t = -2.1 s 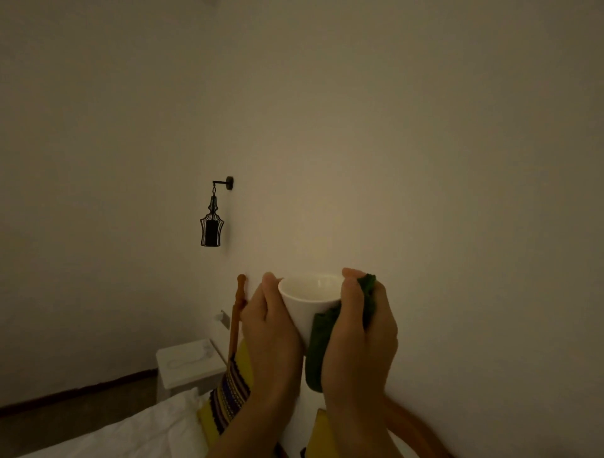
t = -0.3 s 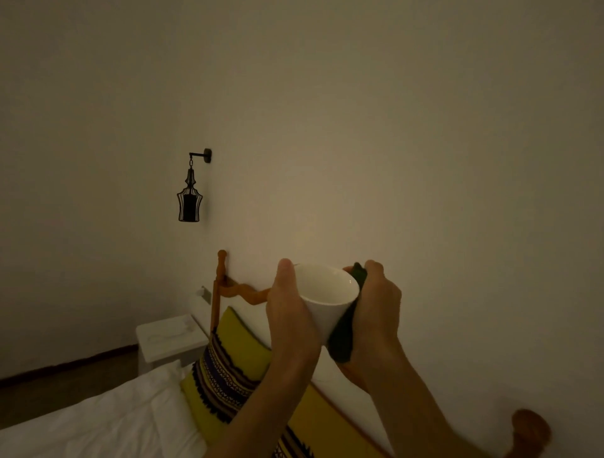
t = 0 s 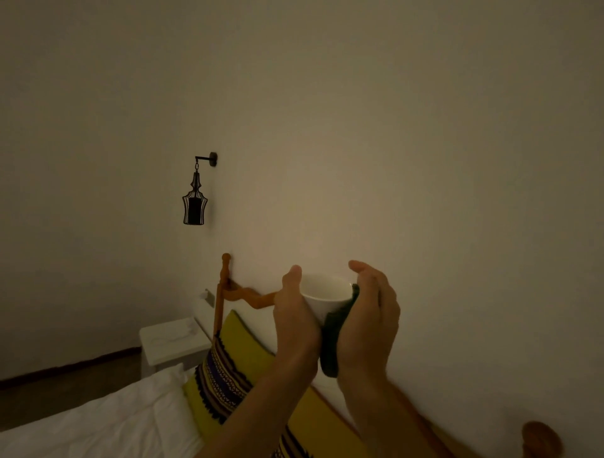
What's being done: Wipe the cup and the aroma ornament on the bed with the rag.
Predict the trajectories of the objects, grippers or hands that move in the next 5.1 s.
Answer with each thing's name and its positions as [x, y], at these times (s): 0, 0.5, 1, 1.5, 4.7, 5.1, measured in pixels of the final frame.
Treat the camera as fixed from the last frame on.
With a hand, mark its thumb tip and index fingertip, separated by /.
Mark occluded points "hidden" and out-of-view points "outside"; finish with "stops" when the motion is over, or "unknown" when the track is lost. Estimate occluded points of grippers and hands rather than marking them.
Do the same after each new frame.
white ceramic cup: [325, 299] [337, 304] [321, 307] [327, 308] [279, 352] [235, 449]
dark green rag: [336, 329] [356, 324] [378, 308] [341, 341] [334, 363] outside
left hand: [295, 266]/[313, 279] [337, 278]/[323, 271] [330, 274]/[318, 282] [341, 273]/[333, 279] [300, 352]/[278, 327] [252, 455]/[233, 430]
right hand: [365, 274]/[350, 263] [375, 271]/[360, 298] [397, 260]/[369, 273] [353, 281]/[344, 301] [354, 348]/[342, 346] [288, 423]/[277, 437]

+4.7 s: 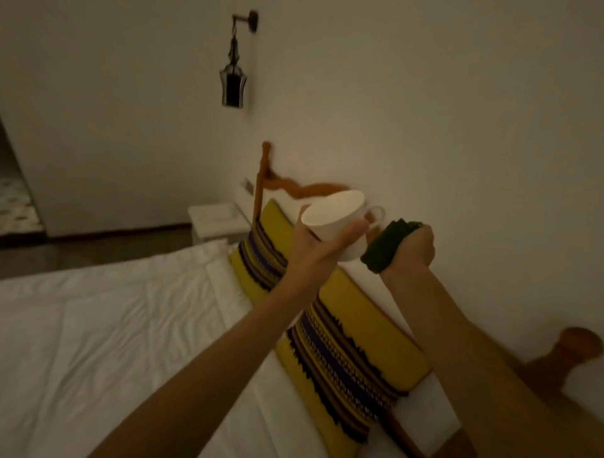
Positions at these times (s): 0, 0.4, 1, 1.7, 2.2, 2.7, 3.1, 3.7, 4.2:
white ceramic cup: [338, 222] [283, 301] [237, 446] outside outside outside outside hidden hidden
dark green rag: [387, 245] [318, 321] [276, 414] [263, 441] outside [254, 425] [269, 311] [297, 195] [309, 127]
white no-smoking sign: hidden outside outside outside outside outside [223, 332] [280, 208] [293, 144]
left hand: [364, 222]/[336, 199] [299, 307]/[281, 287] outside/[238, 425] outside outside outside [215, 327]/[229, 325] [276, 192]/[309, 191] [290, 120]/[332, 125]
right hand: [410, 234]/[400, 229] [328, 291]/[317, 299] [277, 382]/[274, 398] [264, 411]/[265, 424] [255, 426]/[255, 441] [251, 394]/[241, 409] [271, 280]/[261, 290] [307, 159]/[303, 156] [343, 68]/[329, 76]

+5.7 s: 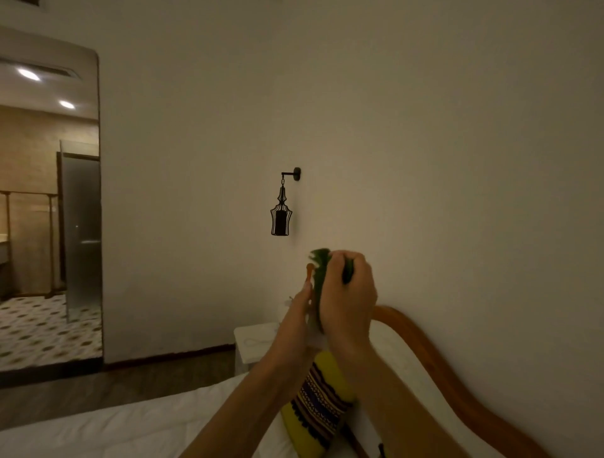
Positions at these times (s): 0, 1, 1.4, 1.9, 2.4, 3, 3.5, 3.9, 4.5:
dark green rag: [322, 280] [347, 280] [327, 311] [312, 319] [321, 308] [362, 322] [390, 321] [355, 341] [335, 325]
white no-smoking sign: [312, 316] [316, 342] [307, 329] [302, 348] [309, 341] [317, 334] [346, 340] [335, 370] [327, 355]
left hand: [312, 286]/[343, 288] [330, 306]/[324, 307] [325, 304]/[339, 298] [269, 303]/[337, 312] [298, 315]/[346, 327] [306, 293]/[330, 292] [322, 304]/[346, 297] [344, 321]/[351, 313] [311, 306]/[356, 313]
right hand: [337, 254]/[329, 255] [366, 244]/[356, 247] [343, 279]/[336, 280] [330, 279]/[319, 281] [304, 286]/[301, 291] [378, 277]/[367, 281] [422, 288]/[413, 287] [342, 286]/[336, 292] [341, 280]/[339, 284]

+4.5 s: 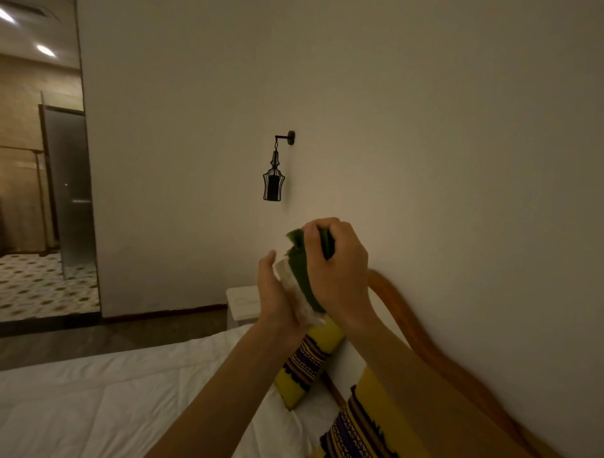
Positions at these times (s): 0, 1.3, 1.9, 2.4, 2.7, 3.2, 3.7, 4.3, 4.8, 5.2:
dark green rag: [301, 265] [315, 306] outside outside outside outside outside outside [272, 372] [308, 323]
white no-smoking sign: [295, 293] [303, 349] outside outside outside outside outside outside hidden hidden
glass reed diffuser with white flower: hidden hidden outside outside outside outside outside outside [254, 379] [289, 307]
left hand: [283, 250]/[324, 259] [302, 302]/[296, 316] outside outside outside outside outside outside [264, 377]/[261, 356] [292, 305]/[297, 298]
right hand: [309, 225]/[307, 229] [329, 275]/[323, 285] [272, 423]/[268, 435] outside outside outside outside outside [278, 322]/[276, 338] [312, 308]/[317, 301]

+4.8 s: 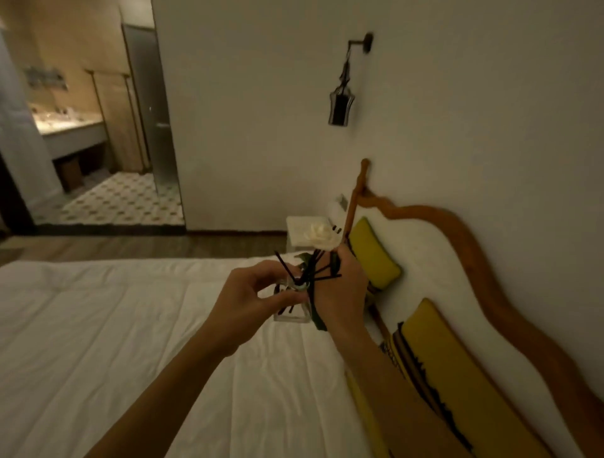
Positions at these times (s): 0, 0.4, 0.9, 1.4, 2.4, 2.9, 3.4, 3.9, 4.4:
dark green rag: [314, 295] [358, 252] [333, 228] [313, 218] [300, 223] [324, 219] [309, 223] [322, 221] [315, 234]
glass reed diffuser with white flower: [293, 297] [337, 231] [322, 211] [299, 202] [288, 187] [301, 194] [300, 187] [286, 195] [313, 195]
left hand: [304, 297]/[303, 277] [341, 229]/[348, 223] [325, 207]/[340, 202] [303, 195]/[316, 194] [298, 159]/[312, 164] [297, 155]/[325, 182] [331, 182]/[327, 184] [320, 181]/[316, 181] [330, 186]/[314, 209]
right hand: [325, 247]/[322, 263] [364, 236]/[372, 229] [321, 241]/[329, 210] [317, 200]/[317, 195] [296, 204]/[301, 178] [329, 188]/[332, 183] [323, 179]/[321, 180] [323, 183]/[312, 173] [326, 205]/[327, 206]

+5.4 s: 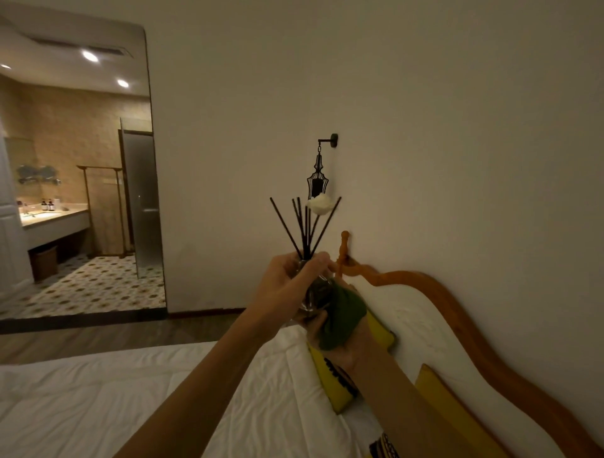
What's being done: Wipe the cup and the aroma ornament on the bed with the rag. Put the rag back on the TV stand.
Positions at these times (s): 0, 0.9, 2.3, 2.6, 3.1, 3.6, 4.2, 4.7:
dark green rag: [341, 315] [312, 320] outside outside outside outside hidden hidden
glass reed diffuser with white flower: [312, 283] [309, 278] outside outside outside hidden hidden hidden
left hand: [328, 253]/[333, 269] [304, 249]/[311, 257] outside outside outside outside unknown
right hand: [327, 294]/[314, 289] [329, 297]/[334, 280] outside outside outside outside unknown

